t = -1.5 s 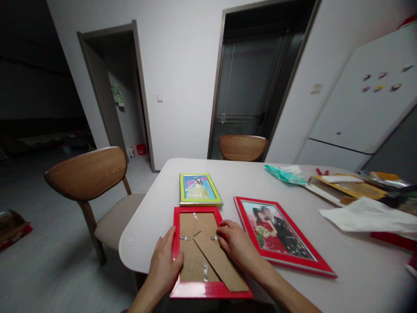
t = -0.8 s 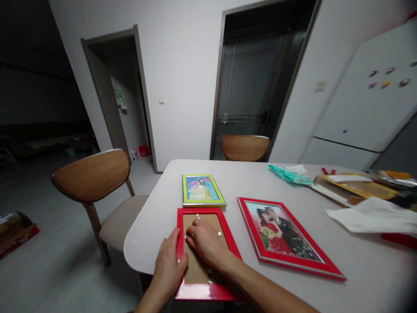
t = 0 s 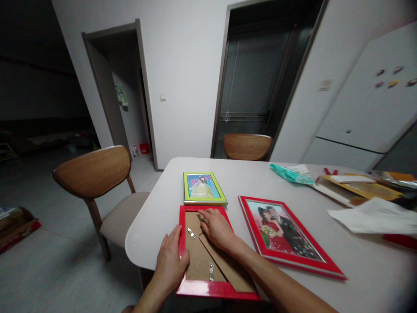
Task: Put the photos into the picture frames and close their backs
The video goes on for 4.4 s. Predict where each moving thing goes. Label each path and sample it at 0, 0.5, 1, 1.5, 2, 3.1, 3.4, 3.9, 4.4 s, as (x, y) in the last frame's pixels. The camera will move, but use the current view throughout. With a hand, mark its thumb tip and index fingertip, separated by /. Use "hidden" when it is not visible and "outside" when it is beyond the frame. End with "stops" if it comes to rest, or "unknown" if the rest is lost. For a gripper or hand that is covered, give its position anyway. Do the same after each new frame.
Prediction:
small red picture frame: (211, 250) (209, 250) (211, 253) (213, 258) (212, 251) (223, 258) (229, 266) (229, 282) (229, 282)
brown backing board of the red frame: (210, 248) (209, 248) (209, 260) (179, 265) (154, 253) outside stops
purple wedding photo with cream back: hidden hidden hidden hidden (209, 245) (179, 240) (190, 245) (190, 245) (188, 225)
left hand: (184, 249)/(181, 227) (184, 249)/(183, 226) (185, 249)/(181, 227) (162, 231)/(166, 232) (139, 239)/(137, 241) (161, 259)/(156, 234) (167, 273)/(167, 251) (180, 291)/(185, 257) (180, 267)/(192, 240)
right hand: (204, 223)/(199, 214) (210, 270)/(205, 270) (211, 254)/(204, 237) (191, 237)/(188, 226) (234, 246)/(229, 232) (247, 246)/(244, 227) (251, 251)/(246, 244) (222, 249)/(218, 233) (202, 237)/(203, 212)

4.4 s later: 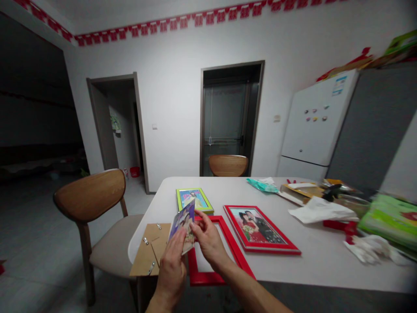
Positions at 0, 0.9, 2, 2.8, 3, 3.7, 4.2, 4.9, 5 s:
small red picture frame: (218, 248) (218, 248) (218, 248) (218, 248) (207, 246) (196, 247) stops
brown backing board of the red frame: (152, 249) (152, 249) (158, 250) (206, 252) (208, 248) (195, 248) (192, 241) stops
purple wedding photo with cream back: (183, 227) (216, 245) (211, 246) hidden hidden hidden hidden hidden hidden
left hand: (180, 252)/(187, 231) (209, 283)/(207, 258) (150, 285)/(152, 256) (206, 284)/(207, 268) (207, 280)/(204, 257) (192, 287)/(193, 263) (188, 282)/(194, 265) (191, 281)/(191, 262) (192, 281)/(191, 259)
right hand: (193, 224)/(194, 210) (222, 233)/(215, 227) (186, 249)/(185, 243) (234, 268)/(223, 255) (230, 261)/(221, 250) (214, 263)/(210, 255) (209, 254)/(207, 250) (200, 282)/(197, 276) (202, 282)/(199, 275)

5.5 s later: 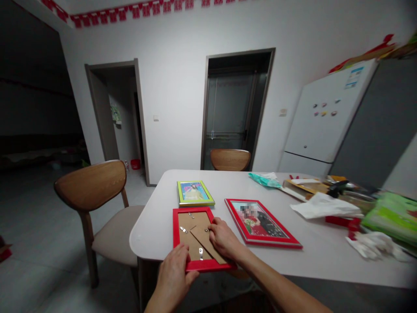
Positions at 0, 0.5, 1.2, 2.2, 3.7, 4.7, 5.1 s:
small red picture frame: (200, 237) (199, 240) (199, 243) (201, 241) (261, 219) stops
green picture frame: (195, 193) (195, 193) (195, 193) (195, 193) (196, 190) (199, 200) (210, 240)
left hand: (193, 274)/(189, 249) (192, 278)/(189, 250) (192, 285)/(188, 253) (203, 280)/(211, 259) (191, 208)/(187, 197) (190, 223)/(186, 213) (189, 226)/(188, 215)
right hand: (211, 231)/(208, 234) (197, 234)/(192, 234) (189, 227)/(185, 226) (220, 212)/(214, 216) (210, 201)/(209, 196) (213, 196)/(209, 196) (217, 269)/(205, 246)

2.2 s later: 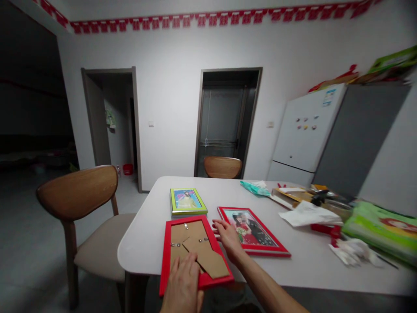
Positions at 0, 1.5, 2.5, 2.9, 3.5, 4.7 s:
small red picture frame: (194, 250) (253, 227) stops
green picture frame: (188, 201) (190, 197) (193, 208) (203, 250) (196, 261) (192, 261)
left hand: (195, 293)/(204, 270) (184, 216)/(180, 204) (183, 232)/(179, 221) (182, 235)/(181, 223) (170, 262)/(165, 240) (170, 265)/(168, 242)
right hand: (214, 220)/(208, 224) (204, 209)/(202, 203) (207, 203)/(202, 203) (209, 281)/(198, 257) (179, 292)/(173, 279) (185, 231)/(184, 234)

